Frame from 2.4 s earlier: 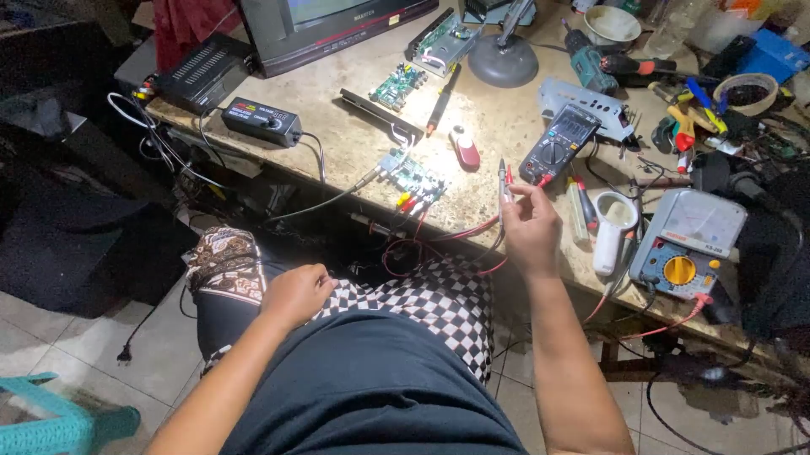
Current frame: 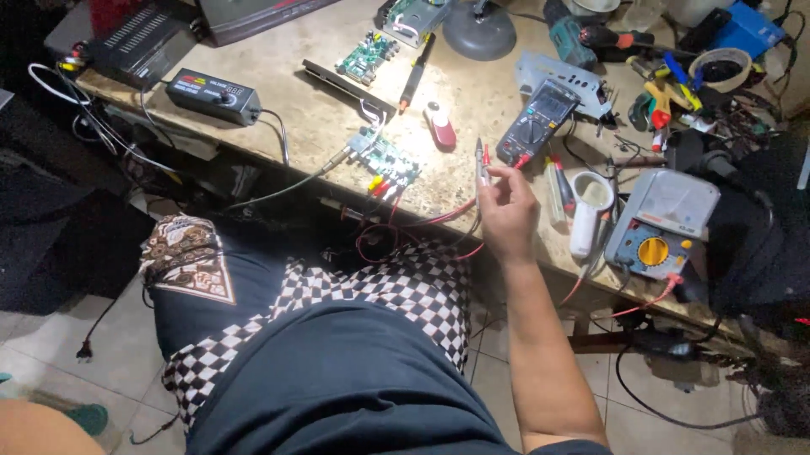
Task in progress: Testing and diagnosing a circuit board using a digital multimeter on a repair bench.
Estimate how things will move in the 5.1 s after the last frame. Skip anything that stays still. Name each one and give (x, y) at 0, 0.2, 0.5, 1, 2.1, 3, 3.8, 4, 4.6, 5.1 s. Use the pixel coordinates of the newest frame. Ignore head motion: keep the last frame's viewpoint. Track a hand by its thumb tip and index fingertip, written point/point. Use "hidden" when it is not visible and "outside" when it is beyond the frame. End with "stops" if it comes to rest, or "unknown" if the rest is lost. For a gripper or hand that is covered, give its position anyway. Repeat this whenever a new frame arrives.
left hand: outside/(632, 452) (398, 259)/(395, 234) (320, 153)/(310, 147) (335, 130)/(331, 125) (335, 107)/(333, 112) (333, 104)/(331, 112) (334, 107)/(332, 117) stops
right hand: (477, 185)/(483, 174) (477, 186)/(481, 175) (479, 184)/(486, 173) (465, 185)/(484, 168) (485, 187)/(512, 169) (486, 185)/(509, 169) (488, 184)/(512, 172) (488, 183)/(513, 172) (485, 176)/(509, 165) (482, 175)/(505, 163)

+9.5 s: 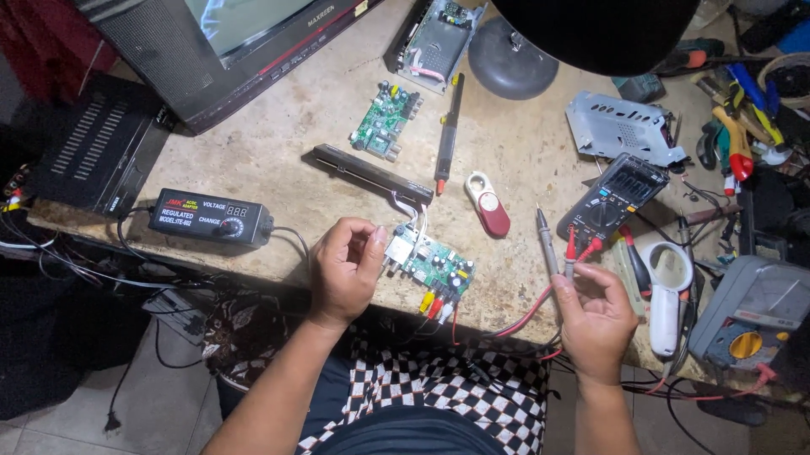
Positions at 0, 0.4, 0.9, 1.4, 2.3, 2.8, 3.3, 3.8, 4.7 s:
red and black multimeter test probes: (559, 262) (563, 265) (447, 365) (432, 372) (523, 264) stops
left hand: (382, 234)/(377, 241) (380, 233)/(376, 237) (424, 339)/(417, 328) (420, 336)/(418, 315) (458, 310)/(435, 245) stops
right hand: (557, 282)/(575, 266) (561, 286)/(580, 273) (468, 402)/(481, 385) (443, 409)/(446, 393) (522, 288)/(526, 275) stops

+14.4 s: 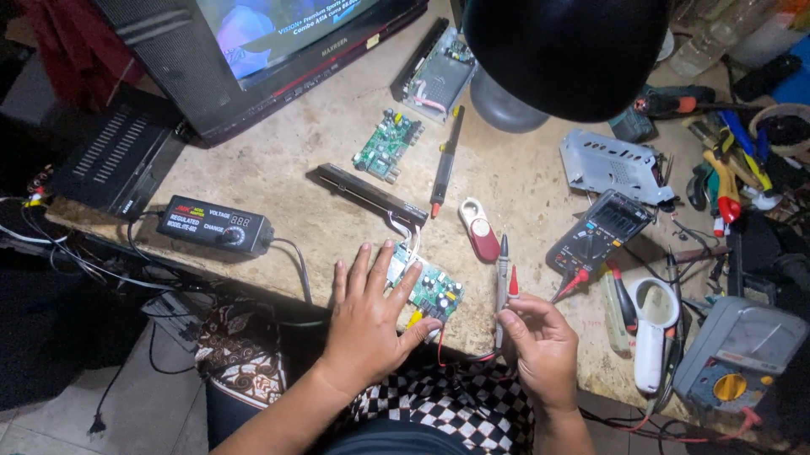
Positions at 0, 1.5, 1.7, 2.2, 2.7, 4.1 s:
red and black multimeter test probes: (506, 292) (508, 289) (508, 289) (505, 295) (495, 312) (498, 293)
left hand: (438, 321)/(419, 262) (447, 353)/(424, 260) (427, 333)/(410, 252) (360, 229)/(346, 199) (364, 227)/(369, 205) (358, 236)/(369, 248)
right hand: (504, 318)/(510, 304) (504, 314)/(511, 301) (505, 313)/(512, 301) (503, 322)/(510, 307) (495, 335)/(497, 322) (496, 306)/(508, 293)

